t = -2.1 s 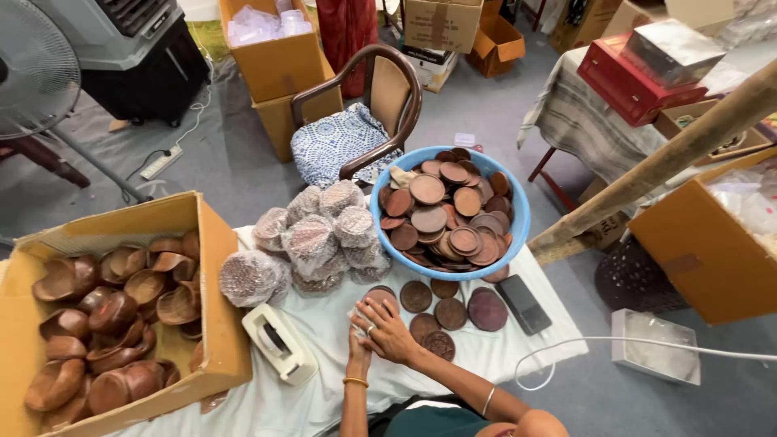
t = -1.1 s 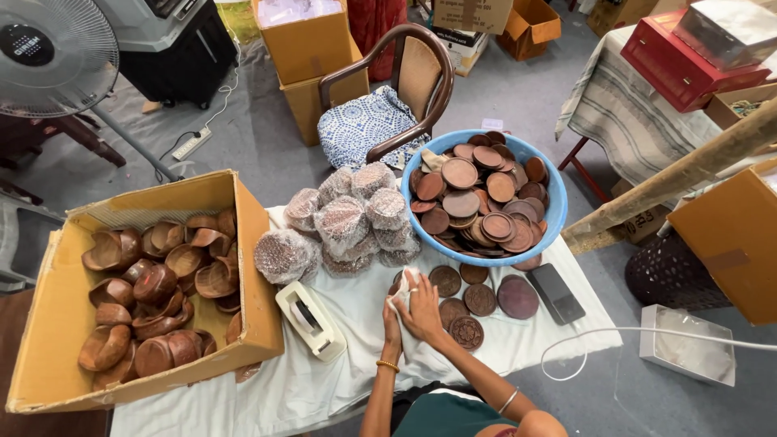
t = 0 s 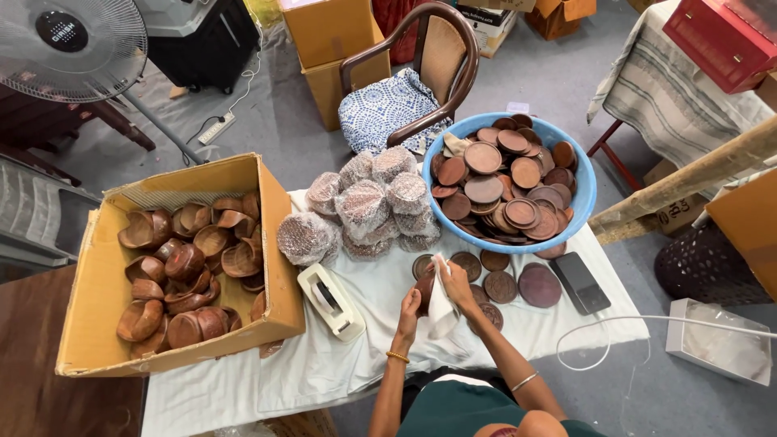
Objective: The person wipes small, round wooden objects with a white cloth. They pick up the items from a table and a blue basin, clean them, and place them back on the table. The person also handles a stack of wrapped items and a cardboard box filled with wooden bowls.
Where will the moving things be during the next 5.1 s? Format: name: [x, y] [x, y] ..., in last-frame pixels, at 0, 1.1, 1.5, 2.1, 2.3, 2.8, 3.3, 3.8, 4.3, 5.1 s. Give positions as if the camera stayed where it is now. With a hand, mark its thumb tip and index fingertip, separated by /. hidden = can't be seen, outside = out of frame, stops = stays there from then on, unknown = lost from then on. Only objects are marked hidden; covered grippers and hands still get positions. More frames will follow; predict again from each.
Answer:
white wiping cloth: [441, 303] [451, 282] [421, 275] [463, 286] [465, 287] [429, 315] [459, 297] [446, 301] [435, 312] [424, 303]
round wooden coaster holder: [426, 289] [443, 294] [422, 291] [438, 285] [442, 286] [423, 301] [434, 286] [431, 294] [422, 305] [412, 295]
left hand: [418, 287]/[428, 281] [449, 305]/[442, 296] [432, 303]/[431, 296] [425, 284]/[427, 272] [436, 293]/[429, 279] [424, 291]/[423, 284] [440, 290]/[430, 285] [438, 303]/[429, 290] [431, 313]/[420, 305] [415, 305]/[407, 291]
right hand: [438, 259]/[429, 266] [436, 264]/[435, 277] [415, 281]/[414, 271] [454, 260]/[437, 264] [457, 257]/[443, 265] [417, 284]/[426, 277] [459, 265]/[441, 263] [442, 274]/[439, 274] [431, 284]/[426, 282] [426, 279]/[424, 276]

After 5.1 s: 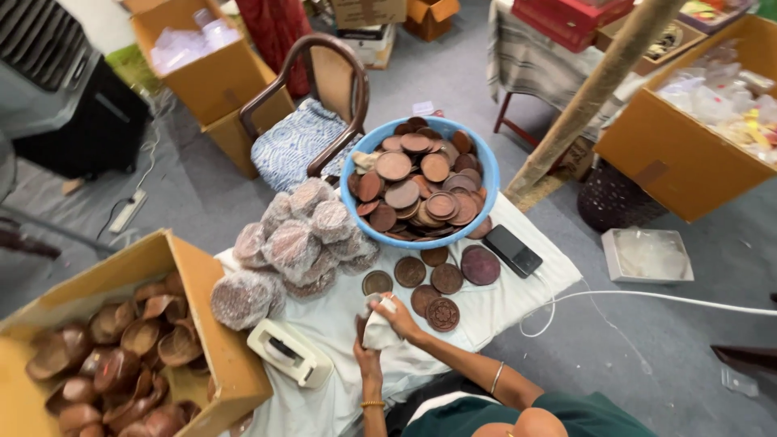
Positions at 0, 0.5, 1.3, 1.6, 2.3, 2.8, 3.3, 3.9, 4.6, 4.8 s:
white wiping cloth: [379, 328] [366, 347] [376, 340] [390, 339] [397, 346] [396, 321] [385, 311] [404, 312] [405, 294] [402, 287]
round wooden coaster holder: [367, 323] [360, 335] [372, 330] [380, 331] [389, 333] [389, 335] [380, 331] [387, 316] [388, 305] [387, 302]
left hand: [373, 332]/[362, 320] [373, 331]/[362, 325] [382, 331]/[365, 319] [383, 332]/[379, 323] [406, 341]/[387, 324] [391, 326]/[382, 324] [363, 318]/[370, 319] [367, 317]/[369, 312] [371, 313]/[385, 307] [370, 312]/[380, 304]
right hand: [374, 303]/[373, 301] [353, 334]/[355, 322] [370, 312]/[372, 307] [377, 314]/[376, 315] [380, 316]/[394, 319] [375, 301]/[384, 318] [393, 298]/[378, 304] [409, 295]/[385, 301] [410, 278]/[397, 279] [408, 274]/[396, 279]

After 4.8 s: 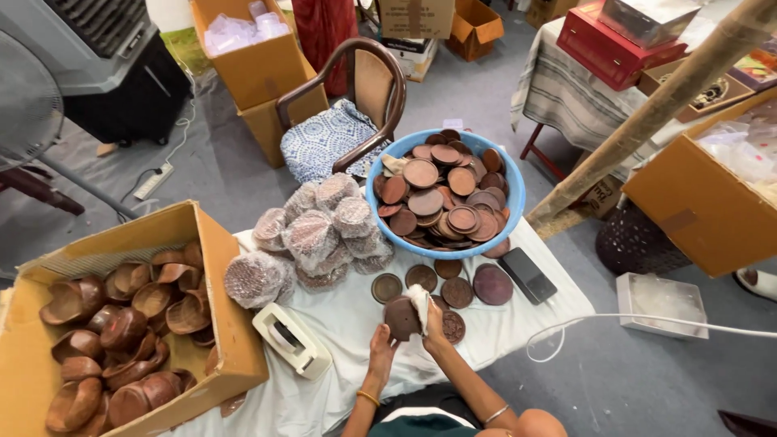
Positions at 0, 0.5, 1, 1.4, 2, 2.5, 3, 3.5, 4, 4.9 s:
white wiping cloth: [419, 303] [383, 322] [374, 291] [379, 315] [389, 300] [371, 287] [395, 289] [369, 305] [378, 305] [364, 315]
round wooden coaster holder: [402, 317] [372, 321] [382, 315] [361, 289] [381, 307] [367, 315] [365, 294] [354, 299] [362, 317] [347, 320]
left hand: [385, 324]/[395, 318] [368, 319]/[367, 312] [371, 324]/[372, 314] [345, 305]/[350, 294] [375, 324]/[376, 320] [366, 317]/[362, 304] [348, 311]/[355, 300] [351, 318]/[351, 306] [347, 322]/[353, 314] [325, 312]/[348, 299]
right hand: [427, 291]/[414, 294] [394, 316]/[393, 307] [380, 283]/[373, 292] [363, 318]/[372, 293] [393, 279]/[380, 283] [360, 308]/[359, 290] [384, 272]/[361, 272] [366, 292]/[363, 275] [356, 293]/[352, 299] [372, 289]/[386, 279]

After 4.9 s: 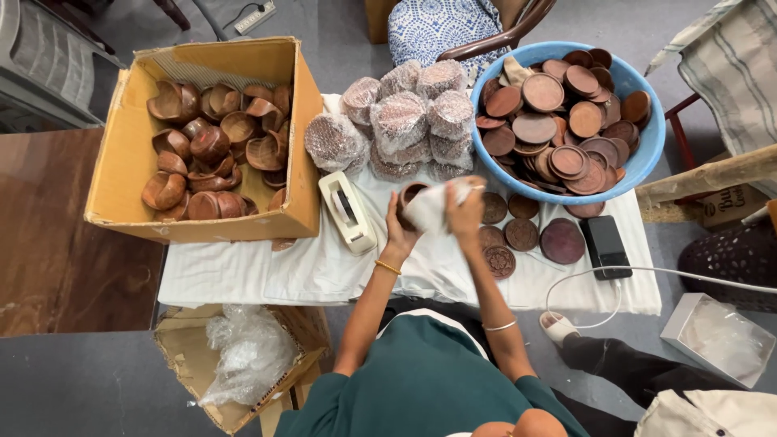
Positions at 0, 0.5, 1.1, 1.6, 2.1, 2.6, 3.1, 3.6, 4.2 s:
white wiping cloth: [431, 206] [423, 203] [430, 214] [419, 206] [428, 205] [426, 193] [441, 203] [433, 204] [419, 220]
left hand: [394, 189]/[419, 186] [397, 186]/[416, 184] [411, 194]/[418, 189] [399, 182]/[420, 186] [410, 186]/[413, 184] [405, 184]/[413, 176] [423, 201]/[417, 181] [410, 193]/[416, 177] [403, 192]/[417, 180]
right hand: [450, 184]/[466, 180] [425, 214]/[414, 200] [425, 218]/[421, 192] [422, 218]/[418, 198] [421, 207]/[425, 198] [434, 192]/[421, 189] [434, 194]/[422, 195] [418, 203]/[423, 192] [400, 238]/[413, 211]

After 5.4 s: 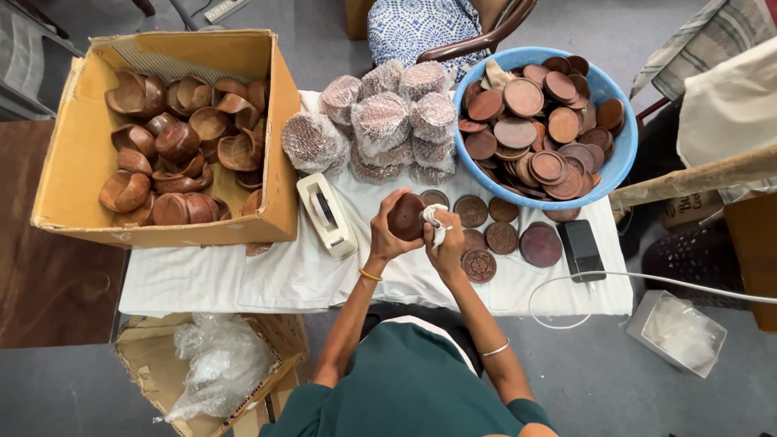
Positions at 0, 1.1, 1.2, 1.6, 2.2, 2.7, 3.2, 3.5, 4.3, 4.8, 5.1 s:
white wiping cloth: [435, 222] [449, 222] [449, 224] [446, 223] [413, 211] [433, 217] [427, 235] [426, 233] [457, 226] [429, 217] [418, 202]
round wooden coaster holder: [407, 216] [418, 219] [419, 222] [421, 224] [423, 233] [418, 227] [415, 238] [412, 239] [424, 245] [427, 215] [414, 228]
left hand: [428, 232]/[400, 189] [434, 236]/[421, 204] [433, 237]/[423, 204] [439, 233]/[422, 202] [418, 220]/[426, 218] [404, 208]/[422, 205] [410, 216]/[426, 224] [416, 222]/[423, 215] [423, 254]/[425, 236] [419, 224]/[421, 216] [422, 241]/[420, 233]
right hand: [425, 222]/[432, 213] [442, 215]/[441, 213] [436, 221]/[435, 222] [431, 220]/[440, 217] [446, 212]/[430, 204] [427, 233]/[433, 217] [408, 260]/[413, 242] [418, 234]/[416, 242] [450, 213]/[448, 224] [432, 236]/[438, 216] [422, 215]/[419, 199]

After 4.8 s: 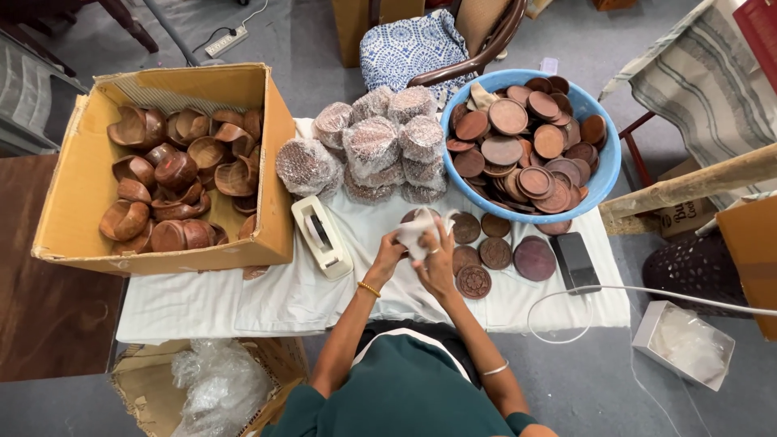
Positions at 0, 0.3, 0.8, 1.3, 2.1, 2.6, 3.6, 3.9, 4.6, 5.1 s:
white wiping cloth: [419, 232] [407, 217] [440, 228] [433, 266] [437, 269] [424, 293] [420, 245] [415, 244] [449, 255] [424, 269]
round wooden coaster holder: [419, 231] [406, 244] [428, 236] [412, 238] [400, 249] [400, 249] [410, 254] stops
left hand: [412, 240]/[413, 232] [415, 256]/[413, 249] [431, 259]/[423, 249] [412, 252]/[418, 241] [419, 317]/[426, 287] [404, 350]/[414, 341] [406, 265]/[394, 248] [398, 261]/[390, 251] [458, 288]/[446, 245] [417, 278]/[421, 271]
right hand: [422, 250]/[428, 231] [411, 230]/[408, 215] [452, 222]/[429, 219] [446, 249]/[435, 247] [445, 285]/[444, 271] [432, 311]/[432, 295] [415, 266]/[428, 233] [412, 266]/[420, 233] [460, 256]/[454, 249] [509, 189]/[530, 149]

